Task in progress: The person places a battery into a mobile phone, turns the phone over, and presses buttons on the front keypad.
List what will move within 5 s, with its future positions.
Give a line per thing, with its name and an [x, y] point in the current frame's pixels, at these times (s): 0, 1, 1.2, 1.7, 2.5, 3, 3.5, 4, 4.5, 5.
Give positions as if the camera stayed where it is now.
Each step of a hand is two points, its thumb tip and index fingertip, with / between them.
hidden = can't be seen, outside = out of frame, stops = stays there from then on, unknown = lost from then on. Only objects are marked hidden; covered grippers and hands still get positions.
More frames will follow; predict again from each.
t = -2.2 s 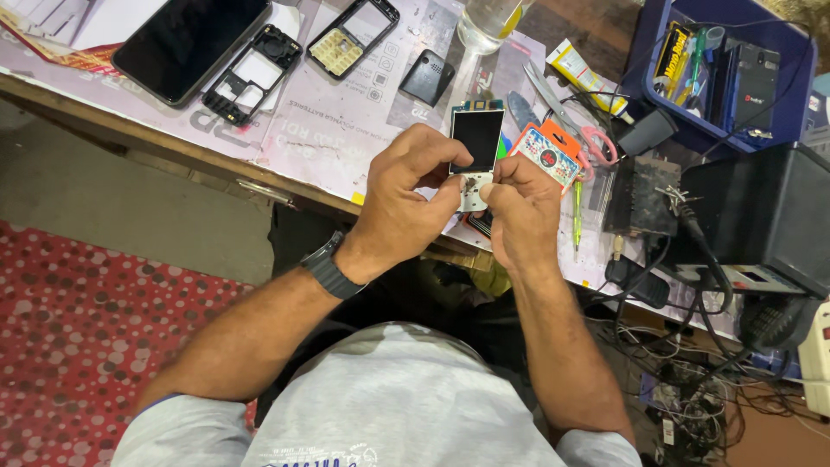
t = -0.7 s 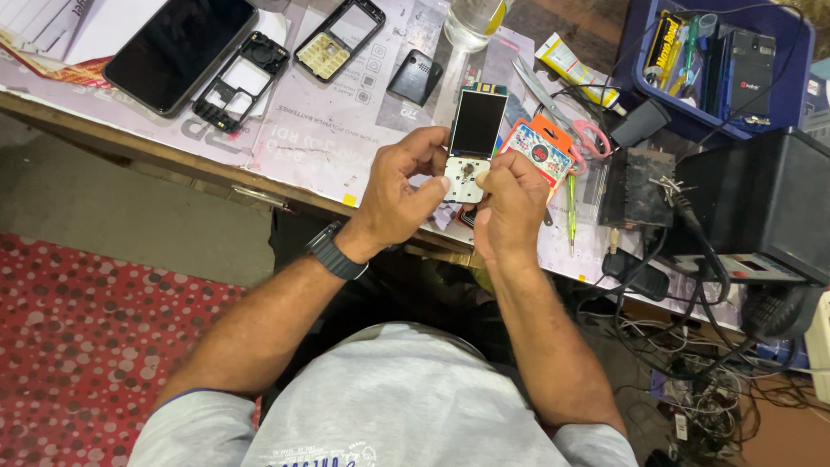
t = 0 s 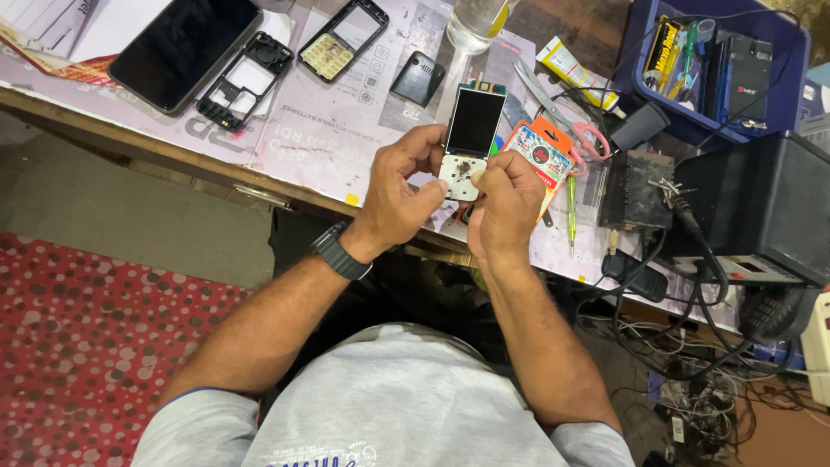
bare phone board with screen and white keypad: [471, 141] [470, 140] [470, 142] [469, 143] [468, 141] [466, 143] [461, 140] [462, 141] [459, 131] [442, 166]
left hand: [441, 183]/[454, 135] [428, 181]/[452, 136] [429, 181]/[452, 136] [429, 182]/[453, 140] [443, 175]/[453, 135] [446, 179]/[451, 137] [444, 174]/[446, 134] [446, 176]/[445, 136] [450, 160]/[426, 111] [422, 162]/[454, 152]
right hand: [485, 172]/[486, 176] [485, 170]/[486, 175] [485, 171]/[487, 174] [483, 172]/[486, 174] [483, 168]/[483, 169] [481, 172]/[481, 172] [468, 177]/[469, 165] [475, 178]/[470, 166] [465, 166]/[474, 160] [455, 221]/[458, 167]

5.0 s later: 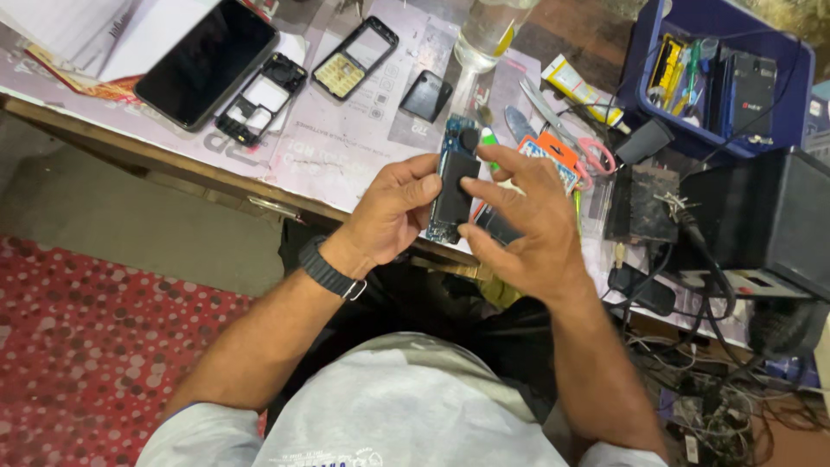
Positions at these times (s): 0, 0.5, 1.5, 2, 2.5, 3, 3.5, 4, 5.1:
bare phone board with screen and white keypad: [451, 180] [461, 189] [461, 190] [460, 190] [462, 192] [465, 194] [481, 190] [491, 194] [536, 242]
black phone battery: [456, 187] [469, 191] [467, 193] [467, 196] [469, 200] [472, 202] [486, 195] [498, 201] hidden
left hand: [432, 176]/[463, 166] [436, 173]/[474, 182] [439, 172]/[475, 183] [449, 181]/[477, 185] [453, 190]/[476, 188] [462, 191]/[476, 185] [461, 194]/[474, 180] [472, 209]/[483, 186] [527, 260]/[529, 241]
right hand: [464, 233]/[468, 181] [479, 233]/[493, 171] [472, 234]/[490, 176] [471, 240]/[485, 172] [473, 242]/[480, 166] [468, 234]/[484, 172] [478, 230]/[501, 169] [482, 234]/[515, 172] [554, 314]/[551, 211]

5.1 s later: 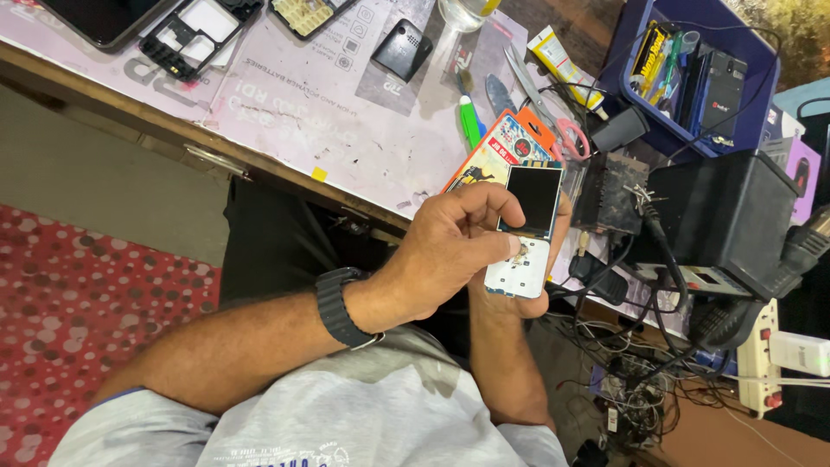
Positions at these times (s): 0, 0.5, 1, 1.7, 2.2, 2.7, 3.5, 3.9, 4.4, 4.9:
bare phone board with screen and white keypad: [525, 230] [519, 233] [473, 158] [435, 97] stops
left hand: [514, 249]/[518, 228] [510, 249]/[478, 234] [468, 178]/[435, 152] [431, 117]/[406, 95] [435, 120]/[412, 95] stops
right hand: [538, 309]/[542, 196] [521, 314]/[535, 201] [512, 213]/[511, 149] [452, 137]/[449, 129] [453, 133]/[456, 131] [452, 130]/[457, 132] [452, 132]/[455, 136] stops

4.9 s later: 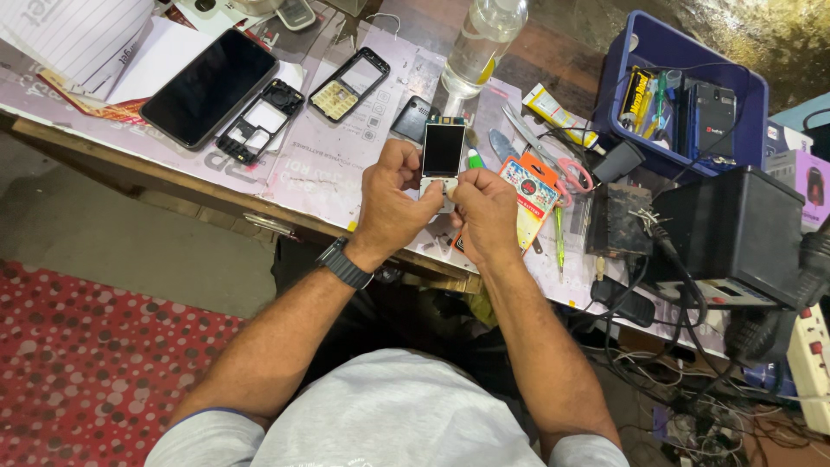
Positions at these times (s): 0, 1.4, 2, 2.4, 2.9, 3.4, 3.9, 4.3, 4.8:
bare phone board with screen and white keypad: [442, 163] [440, 162] [435, 166] [438, 165] [452, 174] [462, 177] [453, 166] [447, 156] [445, 163]
left hand: [440, 180]/[419, 165] [440, 180]/[416, 167] [435, 183]/[411, 168] [435, 183]/[412, 168] [449, 189]/[428, 173] [456, 193]/[438, 172] [449, 186]/[426, 167] [446, 176]/[421, 160] [441, 179]/[416, 164]
right hand: [454, 188]/[457, 191] [453, 192]/[453, 181] [617, 92]/[620, 98] [572, 100]/[577, 116] [567, 99]/[570, 115] [555, 104]/[564, 122] [546, 97]/[557, 114] [539, 102]/[548, 119] [550, 106]/[558, 125]

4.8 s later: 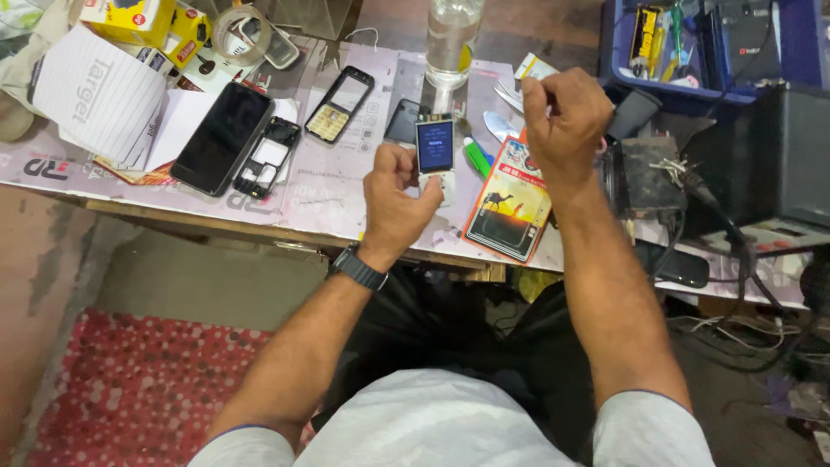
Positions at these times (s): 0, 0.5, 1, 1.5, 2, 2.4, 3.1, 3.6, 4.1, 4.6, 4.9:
right hand: [527, 78]/[541, 95] [507, 94]/[520, 108] [510, 90]/[525, 104] [510, 89]/[526, 103] [508, 89]/[522, 104] [507, 88]/[520, 102] [497, 93]/[513, 106] stops

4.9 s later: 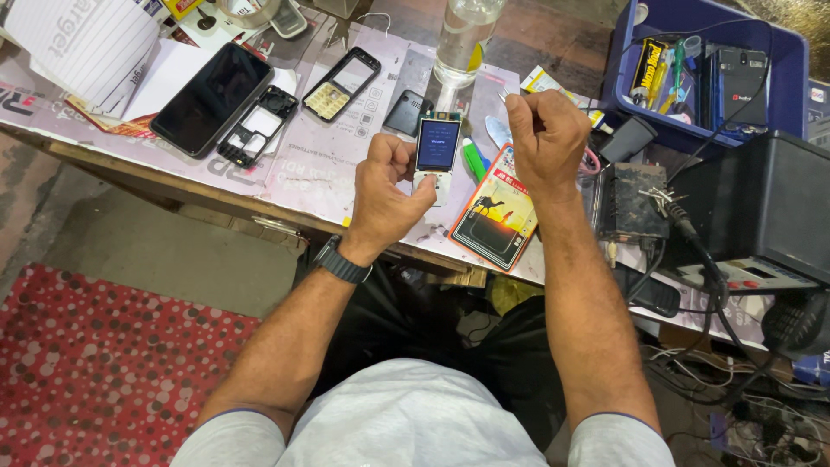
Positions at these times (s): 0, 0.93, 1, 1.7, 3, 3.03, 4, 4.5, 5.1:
bare phone board with screen and white keypad: [436, 160] [437, 161] [437, 162] [444, 156] [452, 136] stops
left hand: [434, 176]/[405, 158] [435, 180]/[406, 161] [435, 179]/[405, 161] [442, 178]/[412, 154] [450, 156]/[424, 134] stops

